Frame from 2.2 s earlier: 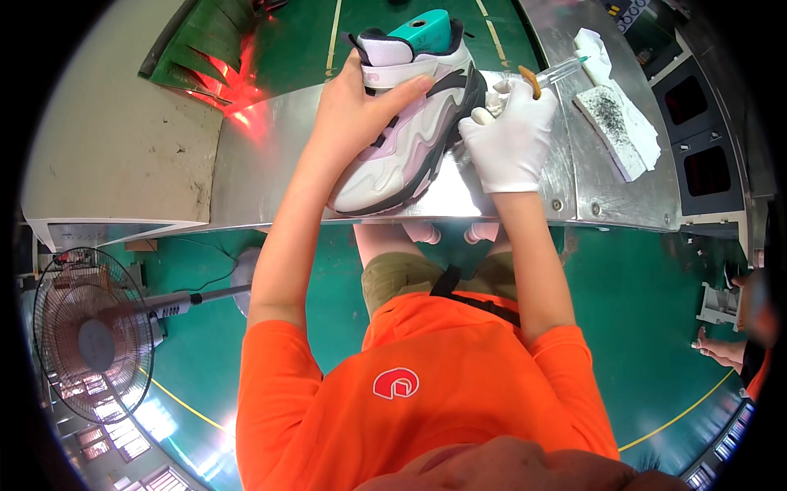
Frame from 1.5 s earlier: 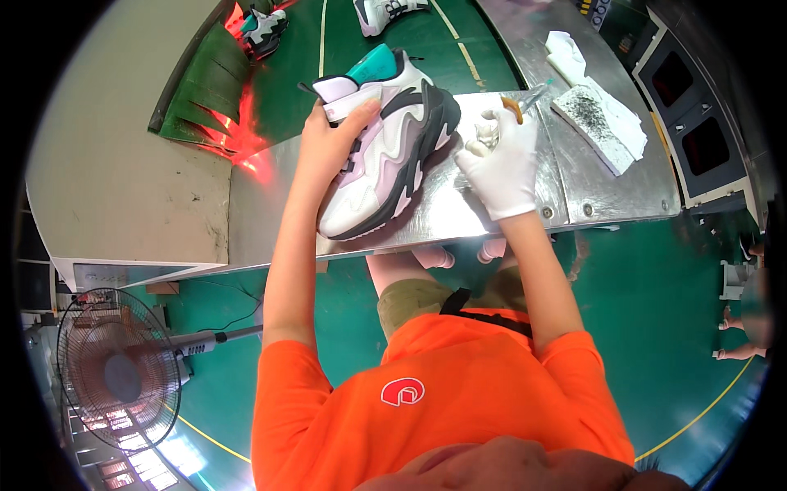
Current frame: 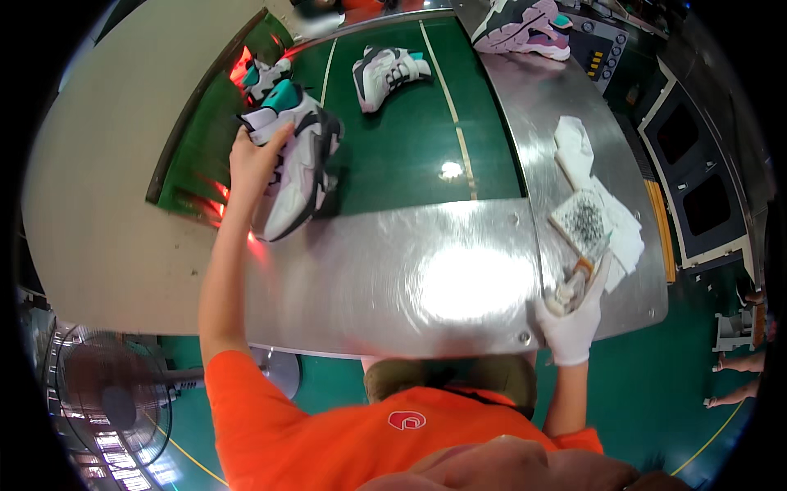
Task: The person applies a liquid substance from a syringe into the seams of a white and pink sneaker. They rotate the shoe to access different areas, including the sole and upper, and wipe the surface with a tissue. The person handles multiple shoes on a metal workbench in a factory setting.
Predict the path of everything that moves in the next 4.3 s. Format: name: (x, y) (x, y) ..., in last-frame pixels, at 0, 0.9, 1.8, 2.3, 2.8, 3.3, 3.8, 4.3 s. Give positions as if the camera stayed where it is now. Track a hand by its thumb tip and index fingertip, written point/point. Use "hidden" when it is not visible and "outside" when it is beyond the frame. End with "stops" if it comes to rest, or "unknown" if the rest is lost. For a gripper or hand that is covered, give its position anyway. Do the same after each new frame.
white and pink sneaker: (293, 166) (348, 73) (393, 47) hidden hidden hidden hidden hidden
white and pink sneaker: (384, 77) (384, 77) (476, 112) (426, 293) (438, 329) (398, 329) (400, 333) (398, 336)
clear syringe with green tip: (585, 264) (593, 289) (582, 274) (583, 271) (596, 278) (594, 268) (603, 292) (524, 364)
left hand: (291, 125)/(269, 127) (357, 75)/(339, 70) (411, 147)/(449, 117) (516, 348)/(542, 333) (383, 359)/(392, 326) (364, 377)/(362, 386) (361, 372)/(366, 375) (367, 383)/(370, 385)
right hand: (540, 301)/(595, 257) (536, 334)/(592, 293) (534, 310)/(587, 268) (549, 302)/(585, 264) (562, 319)/(587, 274) (578, 318)/(594, 264) (594, 336)/(603, 288) (604, 434)/(532, 354)

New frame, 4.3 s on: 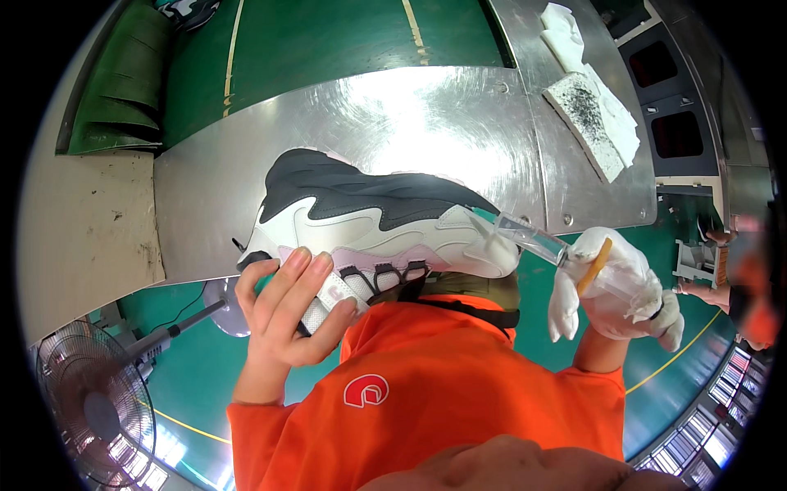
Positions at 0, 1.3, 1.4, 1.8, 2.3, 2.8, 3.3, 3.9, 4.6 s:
white and pink sneaker: (369, 231) (367, 243) (368, 242) (361, 237) (369, 237) (369, 232) (387, 195) (379, 171) (369, 216)
clear syringe with green tip: (559, 253) (564, 260) (565, 263) (563, 277) (560, 291) (538, 296) (518, 264) (487, 250) (562, 180)
left hand: (342, 298)/(349, 301) (342, 310)/(357, 309) (345, 312)/(358, 310) (351, 303)/(357, 311) (353, 306)/(363, 306) (348, 298)/(362, 294) (335, 249)/(336, 203) (329, 199)/(328, 130) (352, 285)/(348, 270)
right hand: (665, 342)/(562, 240) (627, 347)/(579, 256) (622, 351)/(577, 260) (601, 381)/(574, 284) (576, 412)/(564, 305) (532, 429)/(539, 316) (504, 388)/(518, 277) (475, 334)/(486, 265) (494, 291)/(553, 190)

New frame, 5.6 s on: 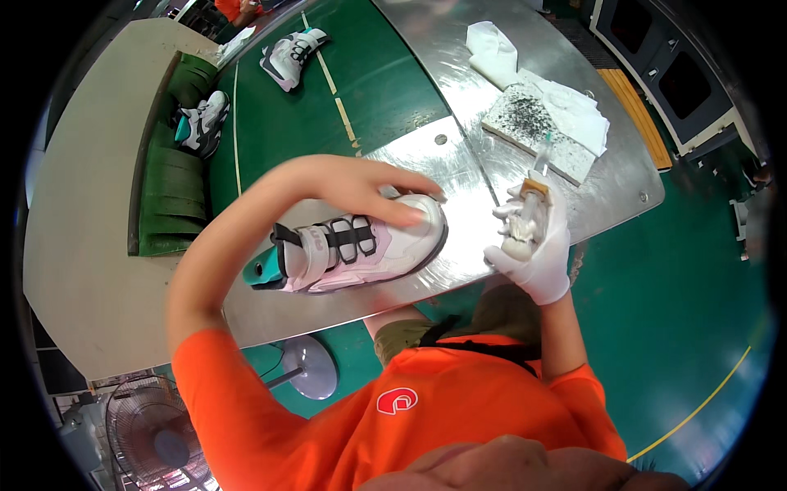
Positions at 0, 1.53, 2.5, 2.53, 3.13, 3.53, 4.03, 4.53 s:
white and pink sneaker: (357, 245) (267, 312) (307, 267) (307, 264) (333, 252) (340, 251) (349, 249) (341, 247)
clear syringe with green tip: (536, 178) (366, 212) (401, 164) (398, 164) (404, 194) (419, 205) (437, 216) (428, 225)
left hand: (413, 220)/(426, 189) (284, 210)/(295, 153) (242, 194)/(259, 158) (240, 193)/(259, 158) (240, 189)/(264, 163) (240, 192)/(265, 170) (241, 188)/(268, 168) (245, 189)/(269, 175)
right hand: (486, 247)/(533, 176) (588, 342)/(378, 178) (487, 178)/(418, 161) (483, 179)/(416, 162) (471, 201)/(411, 192) (487, 209)/(435, 197) (541, 238)/(454, 209) (494, 254)/(444, 217)

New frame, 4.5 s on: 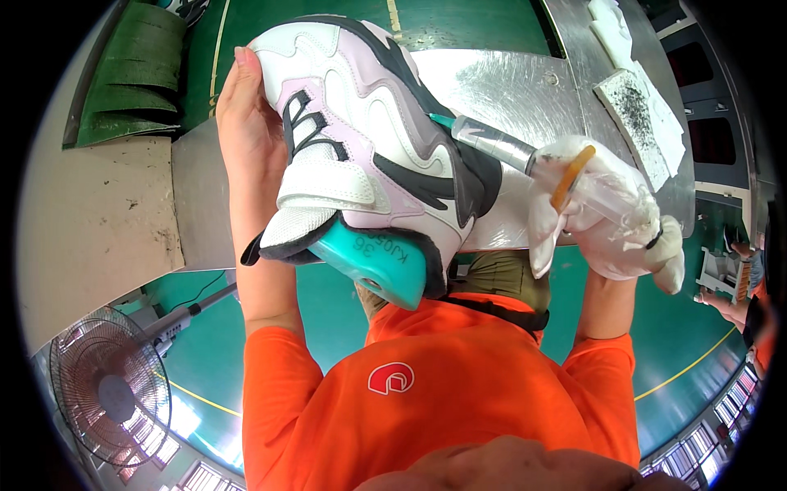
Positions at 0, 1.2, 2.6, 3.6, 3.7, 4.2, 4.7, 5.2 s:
white and pink sneaker: (366, 150) (355, 139) outside stops
black, mauve, blue and white sneaker: hidden hidden hidden hidden hidden hidden (280, 481) (307, 302)
clear syringe with green tip: (526, 158) (598, 85) (598, 191) (613, 198) (613, 192) (607, 139) stops
left hand: (245, 53)/(282, 43) (240, 53)/(268, 33) outside outside outside outside (241, 13)/outside (244, 97)/(237, 30)
right hand: (649, 237)/(515, 153) (591, 200)/(593, 81) (562, 183)/(571, 188) (545, 222)/(600, 195) (560, 208)/(597, 183) (546, 168)/(604, 138) (560, 156)/(596, 132) (563, 155)/(601, 131)

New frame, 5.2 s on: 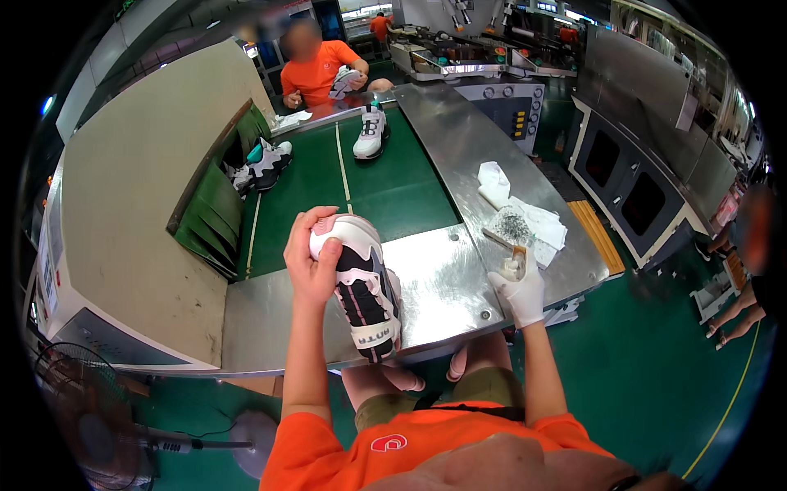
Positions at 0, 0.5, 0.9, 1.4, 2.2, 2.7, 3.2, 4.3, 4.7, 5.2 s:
black, mauve, blue and white sneaker: (362, 285) (374, 284) (370, 286) (356, 279) (369, 259) (351, 244) (331, 244) (350, 287) (351, 292) (354, 294)
clear syringe with green tip: (519, 249) (519, 203) (507, 207) (518, 262) (470, 236) (454, 231) (431, 240) (413, 275) (420, 283) (435, 290)
crumpled white tissue: (494, 183) (494, 183) (476, 192) (467, 210) stops
left hand: (337, 235)/(329, 211) (344, 250)/(333, 221) (368, 247)/(350, 220) (369, 242)/(358, 208) (383, 227)/(394, 208) (371, 226)/(381, 207) (312, 228)/(328, 208) (289, 235)/(310, 228) (288, 236)/(310, 230) (285, 238)/(303, 234)
right hand: (492, 275)/(512, 250) (530, 207)/(518, 200) (530, 191)/(516, 198) (507, 290)/(514, 264) (540, 238)/(474, 230) (521, 231)/(464, 222) (489, 234)/(452, 227) (477, 277)/(425, 275) (484, 293)/(427, 288) (495, 301)/(443, 298)

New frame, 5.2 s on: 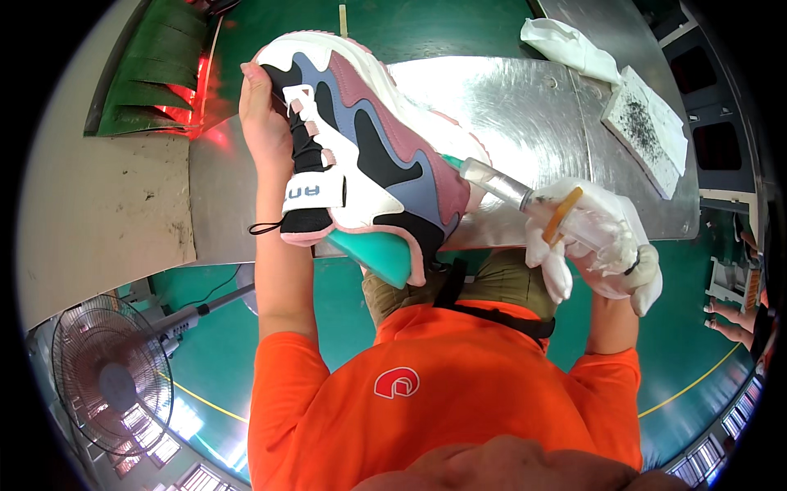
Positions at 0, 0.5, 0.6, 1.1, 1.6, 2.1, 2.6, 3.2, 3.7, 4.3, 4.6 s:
black, mauve, blue and white sneaker: (363, 157) (353, 165) (352, 165) (358, 153) (363, 148) (355, 155) (357, 160) (347, 162) (328, 173) (314, 156) (313, 168)
clear syringe with green tip: (524, 198) (538, 207) (553, 193) (508, 58) (538, 66) (649, 180) (544, 216) (532, 215) (518, 219) (513, 212) (507, 202)
left hand: (241, 69)/(278, 52) (244, 73)/(281, 70) (244, 73)/(281, 68) (245, 69)/(283, 52) (252, 68)/(287, 54) (246, 70)/(281, 65) (245, 71)/(281, 73) (245, 73)/(273, 79) (246, 111)/(269, 113) (229, 82)/(247, 81) (229, 150)/(242, 145)
right hand: (623, 290)/(530, 212) (615, 259)/(543, 191) (618, 257)/(560, 177) (433, 118)/(495, 57) (469, 138)/(525, 63) (607, 218)/(642, 179) (651, 319)/(554, 255) (606, 292)/(523, 215) (569, 331)/(546, 245) (578, 335)/(522, 221) (558, 331)/(515, 211)

